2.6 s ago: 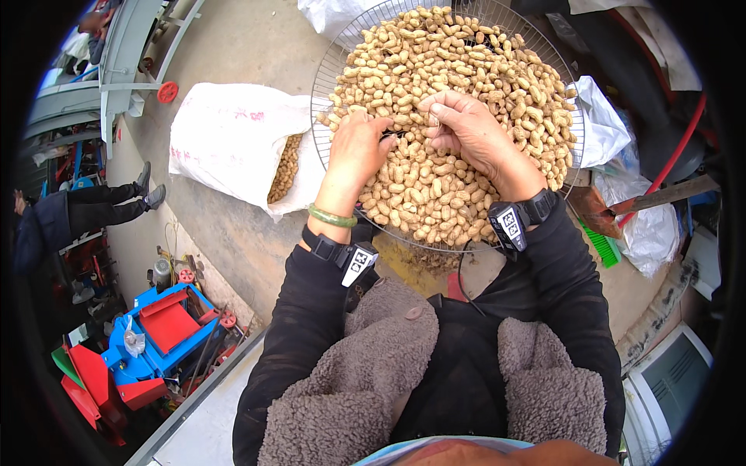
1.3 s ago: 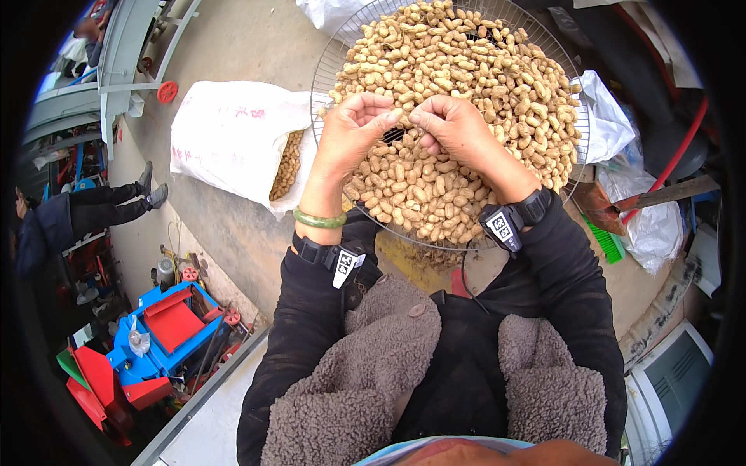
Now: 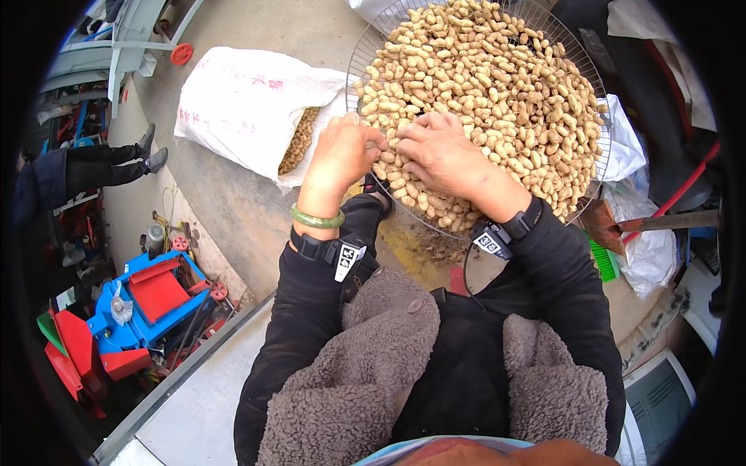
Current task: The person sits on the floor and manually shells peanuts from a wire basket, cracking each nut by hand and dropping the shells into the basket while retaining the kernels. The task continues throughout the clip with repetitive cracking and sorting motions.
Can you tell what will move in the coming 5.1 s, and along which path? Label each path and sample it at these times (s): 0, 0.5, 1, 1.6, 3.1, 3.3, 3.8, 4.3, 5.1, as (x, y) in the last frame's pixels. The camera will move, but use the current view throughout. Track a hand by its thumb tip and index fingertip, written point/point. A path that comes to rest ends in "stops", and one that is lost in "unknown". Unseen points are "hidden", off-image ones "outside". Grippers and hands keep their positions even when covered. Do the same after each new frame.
left hand: (376, 150)/(380, 144) (387, 152)/(391, 147) (396, 136)/(389, 137) (419, 116)/(424, 122) (413, 84)/(403, 73) (409, 86)/(406, 76) (423, 96)/(424, 92) (451, 103)/(462, 98) (451, 106)/(443, 94)
right hand: (414, 162)/(400, 150) (472, 131)/(462, 125) (455, 127)/(457, 126) (422, 123)/(418, 111) (439, 236)/(432, 232) (434, 188)/(431, 181) (426, 161)/(426, 153) (483, 108)/(478, 122) (527, 101)/(535, 103)

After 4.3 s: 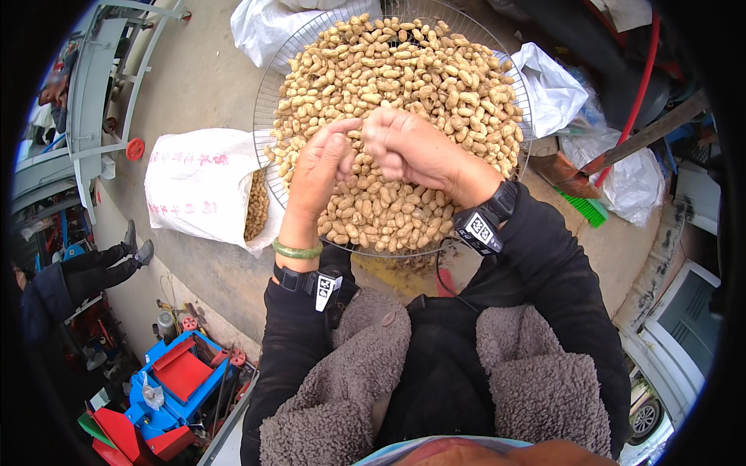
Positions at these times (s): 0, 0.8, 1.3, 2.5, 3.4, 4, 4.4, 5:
left hand: (343, 137)/(356, 125) (354, 135)/(346, 125) (386, 140)/(382, 116) (389, 132)/(380, 109) (356, 139)/(348, 123) (358, 150)/(340, 124) (354, 148)/(343, 134) (380, 153)/(374, 146)
right hand: (364, 134)/(366, 147) (420, 98)/(429, 97) (417, 218)/(405, 208) (381, 118)/(390, 117) (390, 91)/(373, 76) (379, 129)/(371, 104) (389, 122)/(395, 120) (385, 114)/(383, 104)

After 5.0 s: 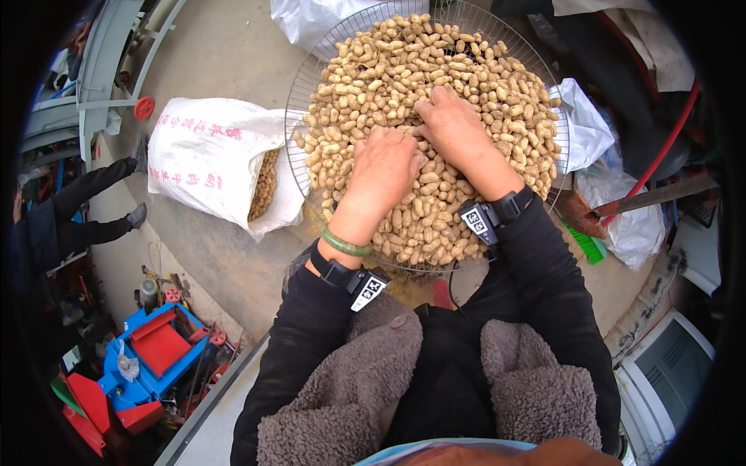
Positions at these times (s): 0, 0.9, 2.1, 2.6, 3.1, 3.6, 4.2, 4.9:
peanut in its shell: hidden hidden hidden hidden hidden hidden (444, 302) (432, 290)
left hand: (415, 160)/(409, 152) (408, 136)/(392, 123) (366, 110)/(377, 122) (389, 129)/(382, 109) (431, 226)/(452, 226) (430, 292)/(442, 305) (434, 288)/(446, 295) (422, 282)/(434, 286)
right hand: (425, 121)/(426, 111) (409, 106)/(417, 115) (407, 171)/(401, 189) (483, 159)/(490, 146) (437, 250)/(442, 231) (433, 316)/(430, 309) (443, 287)/(437, 295) (440, 278)/(430, 283)

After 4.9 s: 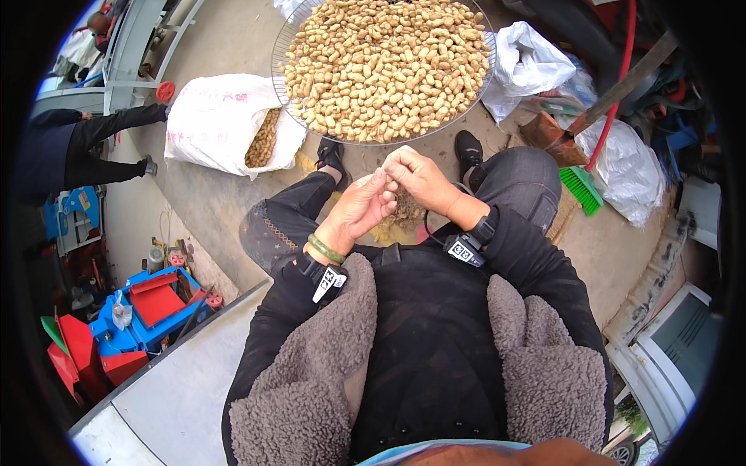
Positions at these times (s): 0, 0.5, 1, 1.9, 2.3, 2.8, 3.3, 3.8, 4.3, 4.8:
peanut in its shell: (387, 177) (398, 172) (400, 175) (395, 134) hidden hidden hidden hidden hidden hidden
left hand: (375, 167)/(389, 174) (386, 167)/(401, 175) (391, 169)/(399, 176) (386, 128)/(399, 140) (364, 88)/(360, 85) (363, 76)/(347, 70) (358, 62)/(351, 57) (355, 52)/(356, 43) (353, 69)/(351, 55) (369, 58)/(371, 53)
right hand: (390, 159)/(386, 172) (396, 154)/(393, 167) (395, 155)/(387, 169) (395, 115)/(387, 129) (424, 46)/(424, 41) (412, 35)/(414, 30) (375, 43)/(377, 43) (395, 13)/(392, 10) (390, 47)/(387, 44) (373, 49)/(377, 53)

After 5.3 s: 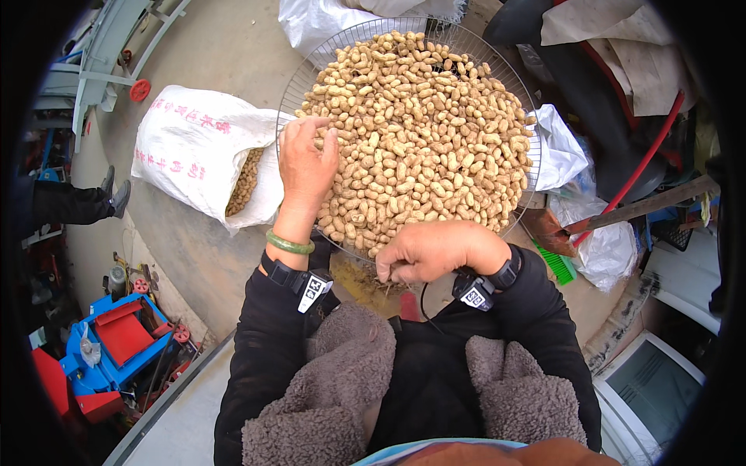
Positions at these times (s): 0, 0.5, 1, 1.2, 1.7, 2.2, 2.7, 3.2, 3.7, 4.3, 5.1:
round wire basket of peanuts: (409, 141) (411, 146) (389, 145) (385, 145) (387, 140) (390, 140) (414, 137) (415, 137) (422, 141) (419, 149) (420, 157)
left hand: (332, 133)/(324, 123) (283, 140)/(285, 134) (254, 186)/(256, 177) (270, 215)/(266, 207) (292, 202)/(297, 200) (294, 179)/(294, 172) (360, 219)/(357, 210) (303, 171)/(302, 164) (358, 227)/(327, 208) (320, 191)/(319, 182) (342, 175)/(328, 152)
right hand: (400, 281)/(389, 280) (529, 165)/(561, 160) (500, 143)/(503, 134) (488, 118)/(486, 102) (507, 142)/(514, 141) (470, 209)/(475, 184) (519, 163)/(528, 151) (490, 204)/(496, 183) (525, 165)/(524, 147) (521, 200)/(523, 168) (415, 181)/(421, 149)

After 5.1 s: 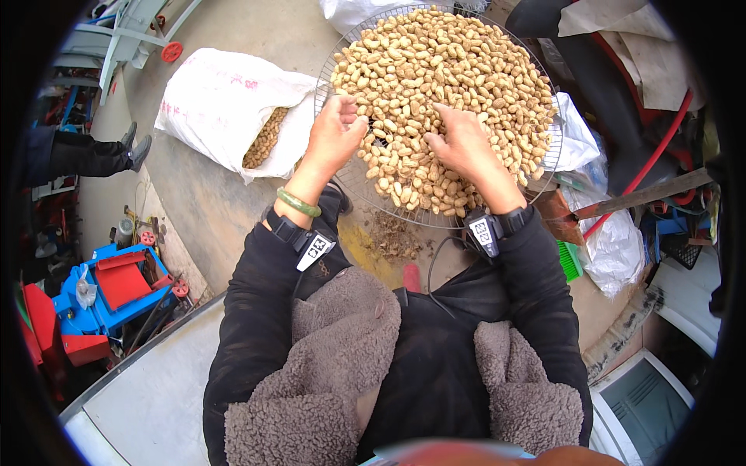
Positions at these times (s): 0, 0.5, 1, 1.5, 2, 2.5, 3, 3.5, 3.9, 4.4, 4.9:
left hand: (364, 121)/(353, 101) (397, 107)/(386, 80) (360, 120)/(377, 84) (411, 132)/(412, 123) (401, 143)/(394, 130) (415, 140)/(411, 118) (420, 116)/(429, 102) (357, 73)/(371, 77) (370, 112)/(373, 100) (369, 125)/(367, 107) (387, 113)/(384, 111)
right hand: (431, 134)/(439, 108) (377, 173)/(377, 130) (435, 149)/(427, 136) (447, 125)/(435, 118) (429, 127)/(423, 124) (417, 129)/(419, 127) (424, 107)/(423, 113) (418, 166)/(414, 172) (415, 171)/(418, 170) (385, 129)/(381, 122) (433, 109)/(438, 108)

